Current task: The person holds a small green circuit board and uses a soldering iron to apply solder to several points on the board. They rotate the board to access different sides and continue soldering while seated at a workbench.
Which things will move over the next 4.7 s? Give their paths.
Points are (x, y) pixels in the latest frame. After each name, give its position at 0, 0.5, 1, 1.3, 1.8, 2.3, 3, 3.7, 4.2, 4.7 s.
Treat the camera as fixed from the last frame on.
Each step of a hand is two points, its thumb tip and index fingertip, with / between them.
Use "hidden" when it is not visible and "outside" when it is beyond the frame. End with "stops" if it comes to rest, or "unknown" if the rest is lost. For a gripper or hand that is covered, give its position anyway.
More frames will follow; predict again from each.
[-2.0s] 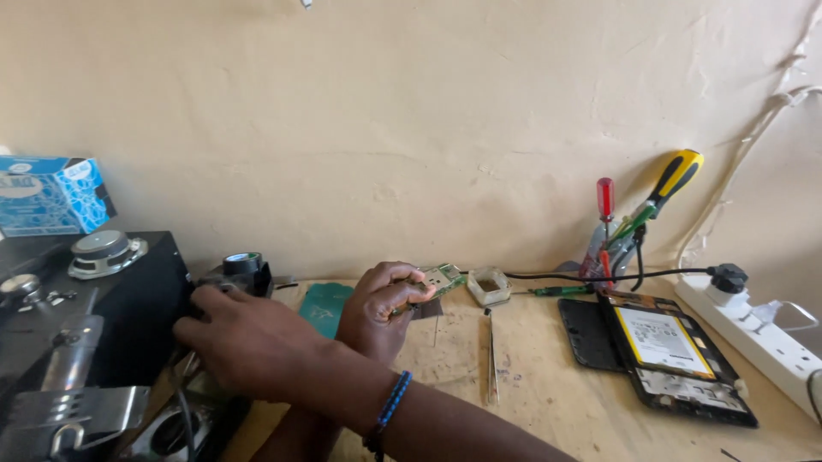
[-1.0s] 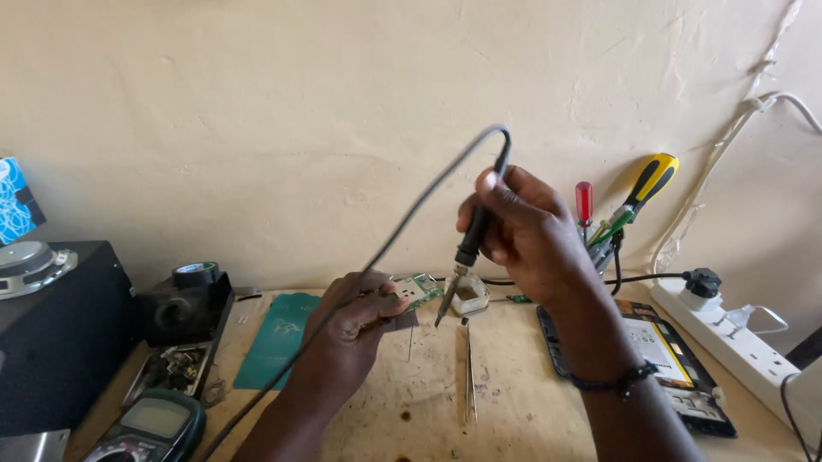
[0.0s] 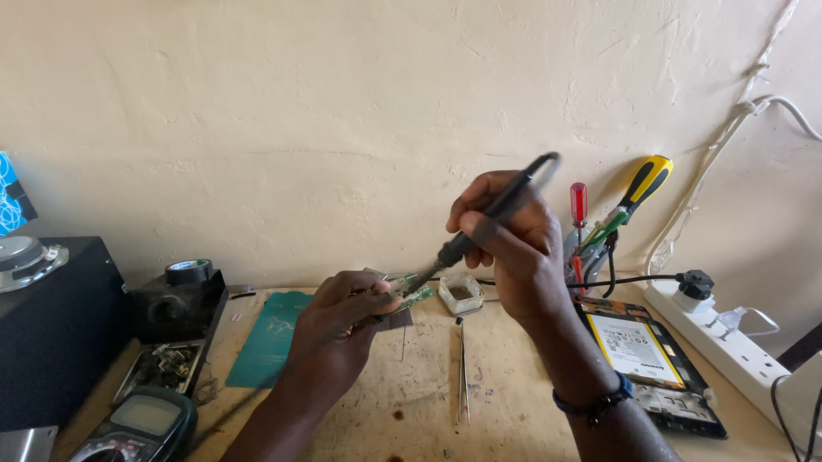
black soldering iron: (473, 234) (474, 249) (470, 249) (467, 251) (466, 253) (466, 253) (464, 253) (469, 246) (468, 252) (464, 255)
right hand: (469, 223)/(469, 200) (479, 259)/(480, 235) (476, 263)/(477, 238) (471, 261)/(473, 240) (471, 266)/(474, 246) (469, 266)/(475, 246) (469, 261)/(461, 250) (483, 261)/(472, 247) (480, 267)/(467, 254) (476, 272)/(464, 259)

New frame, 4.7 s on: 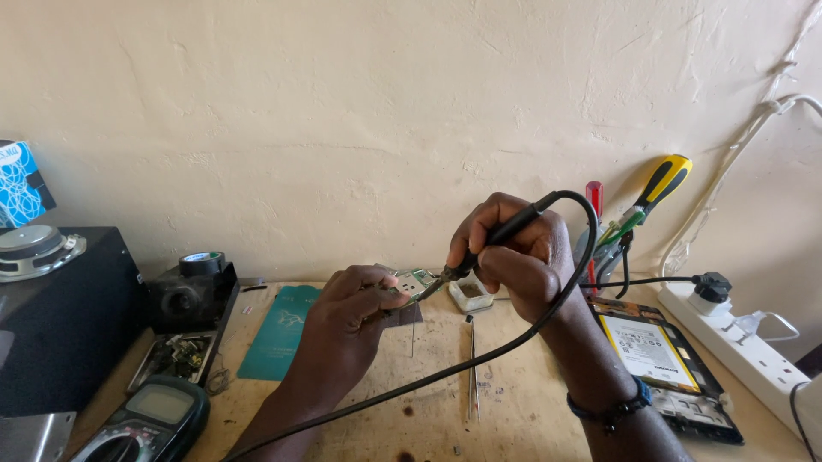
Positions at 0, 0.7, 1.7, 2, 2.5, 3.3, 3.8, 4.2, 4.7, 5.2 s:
right hand: (490, 269)/(478, 256) (489, 273)/(479, 262) (493, 278)/(482, 266) (491, 280)/(482, 270) (492, 281)/(481, 270) (487, 283)/(477, 274) (490, 287)/(480, 279) stops

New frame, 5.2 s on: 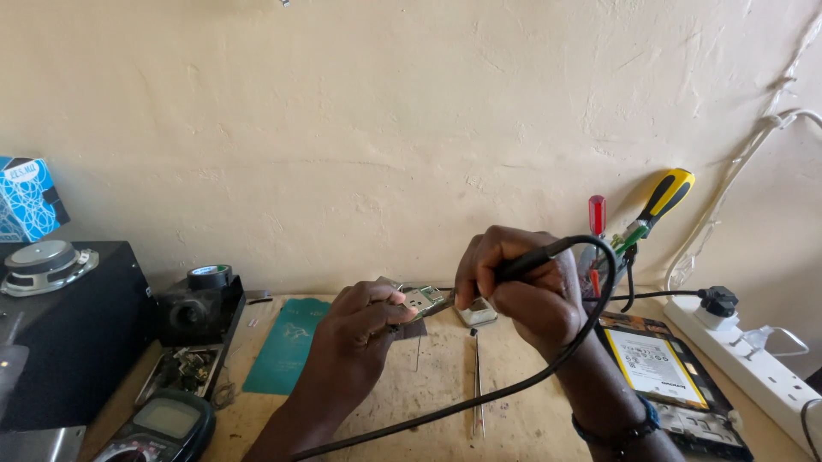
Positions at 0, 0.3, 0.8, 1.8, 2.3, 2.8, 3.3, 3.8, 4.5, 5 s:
black soldering iron: (496, 276) (496, 276) (493, 275) (493, 269) (488, 262) (482, 261) (482, 262) (481, 262) (493, 257) (218, 314)
left hand: (391, 325)/(411, 315) (384, 328)/(411, 316) (390, 326)/(412, 315) (402, 325)/(414, 319) (412, 329)/(416, 324) (405, 324)/(414, 325) (408, 327)/(415, 325) (406, 326)/(416, 324) (391, 330)/(410, 323) (407, 327)/(420, 310)
right hand: (491, 304)/(490, 295) (495, 300)/(490, 293) (491, 302)/(488, 295) (499, 291)/(489, 283) (496, 285)/(485, 276) (492, 283)/(480, 276) (490, 283)/(480, 276) (490, 282)/(479, 276) (495, 284)/(487, 271) (205, 341)/(190, 336)

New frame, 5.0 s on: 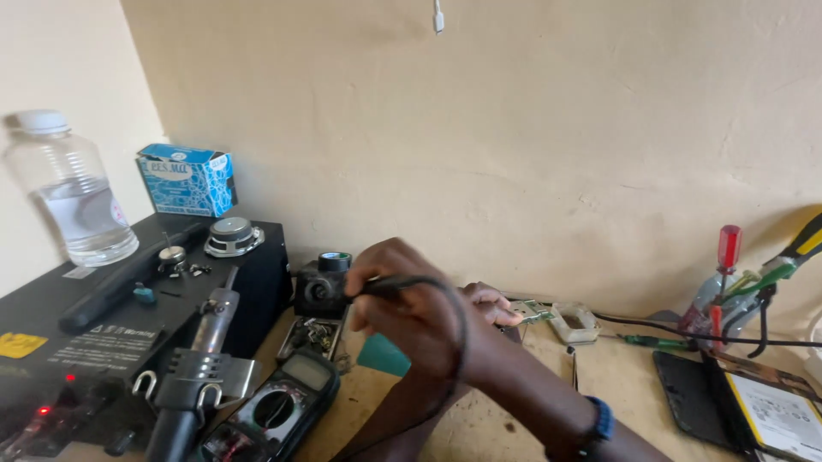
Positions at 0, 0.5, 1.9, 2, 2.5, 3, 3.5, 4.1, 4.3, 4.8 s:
small green circuit board: (520, 313) (514, 317) (506, 292) (508, 295) (508, 291) (514, 299) (510, 304) (506, 291) stops
black soldering iron: (367, 287) (309, 319) (310, 309) stops
thin piece of solder wire: hidden hidden (517, 315) (520, 317) (526, 333) stops
left hand: (502, 329)/(516, 315) (496, 323)/(516, 320) (502, 310)/(505, 299) (504, 311)/(507, 301) (501, 316)/(506, 303) (507, 319)/(511, 309) (509, 321)/(515, 309) (503, 315)/(502, 306) stops
right hand: (362, 307)/(353, 301) (332, 311)/(296, 282) (522, 324)/(507, 330) (522, 326)/(505, 329) (519, 339)/(510, 343) (521, 337)/(515, 343) (527, 330)/(514, 341) (521, 339)/(513, 342) stops

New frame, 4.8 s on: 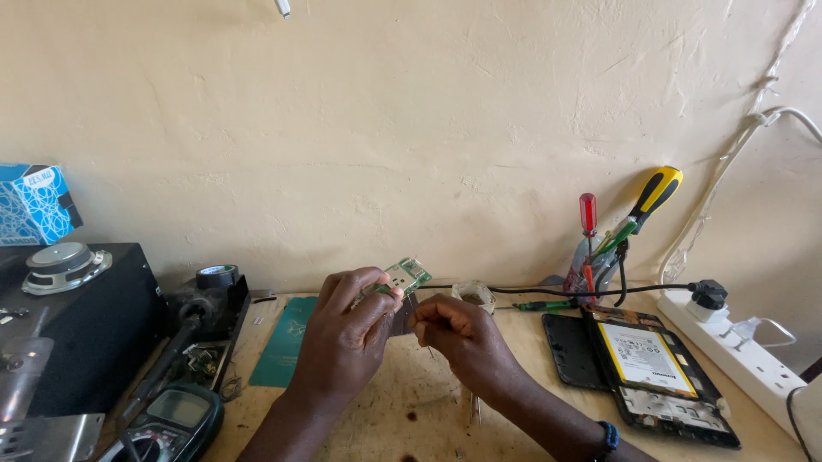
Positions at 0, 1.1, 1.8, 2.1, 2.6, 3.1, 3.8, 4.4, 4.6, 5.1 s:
small green circuit board: (397, 282) (391, 307) (399, 316) (398, 312) (396, 311) (396, 314) (387, 310) (378, 300) stops
thin piece of solder wire: (420, 323) (451, 268) (442, 287) (453, 277) (441, 288) (433, 291) (432, 292) (430, 276) (430, 271) (429, 260)
left hand: (397, 308)/(397, 300) (392, 308)/(397, 294) (400, 311)/(404, 298) (401, 311)/(401, 298) (397, 306)/(397, 296) (400, 306)/(400, 298) (399, 313)/(407, 292) (396, 310)/(402, 291) (400, 307)/(403, 296) (394, 301)/(392, 283)
right hand: (418, 326)/(412, 333) (458, 283)/(446, 266) (445, 294)/(437, 279) (459, 272)/(442, 273) (451, 278)/(434, 285) (436, 289)/(426, 297) (436, 291)/(424, 295) (445, 363)/(410, 296) (421, 332)/(399, 322) (448, 266)/(424, 258)

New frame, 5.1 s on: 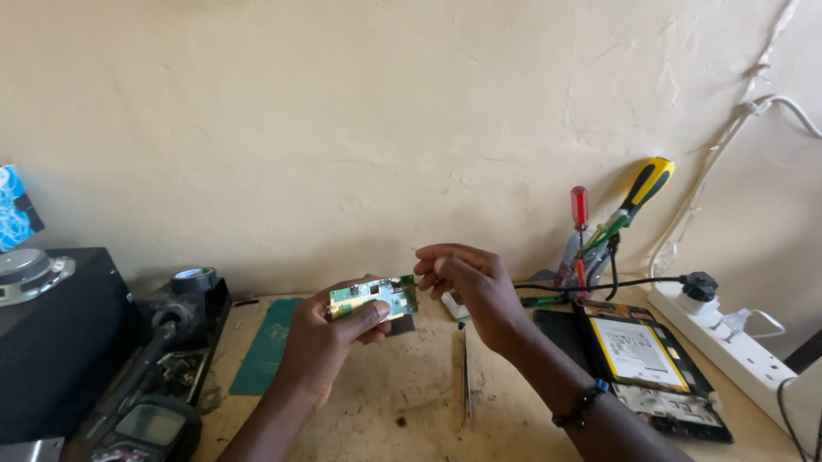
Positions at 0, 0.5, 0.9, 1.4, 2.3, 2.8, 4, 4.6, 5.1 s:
small green circuit board: (372, 300) (379, 306) (388, 316) (385, 315) (385, 316) (387, 307) (392, 294) (392, 298) (384, 309)
thin piece of solder wire: (421, 261) (432, 258) (433, 290) (417, 285) (411, 290) (432, 282) (456, 257) (450, 254) (426, 270)
left hand: (385, 306)/(383, 285) (386, 306)/(391, 289) (392, 311)/(401, 292) (390, 310)/(400, 292) (388, 309)/(398, 294) (391, 307)/(400, 284) (401, 323)/(398, 283) (393, 309)/(399, 288) (376, 295)/(385, 288)
right hand: (441, 267)/(416, 259) (442, 254)/(428, 260) (441, 264)/(432, 271) (423, 278)/(425, 274) (413, 287)/(415, 286) (438, 273)/(423, 274) (427, 273)/(417, 269) (427, 268)/(416, 278) (413, 282)/(413, 298)

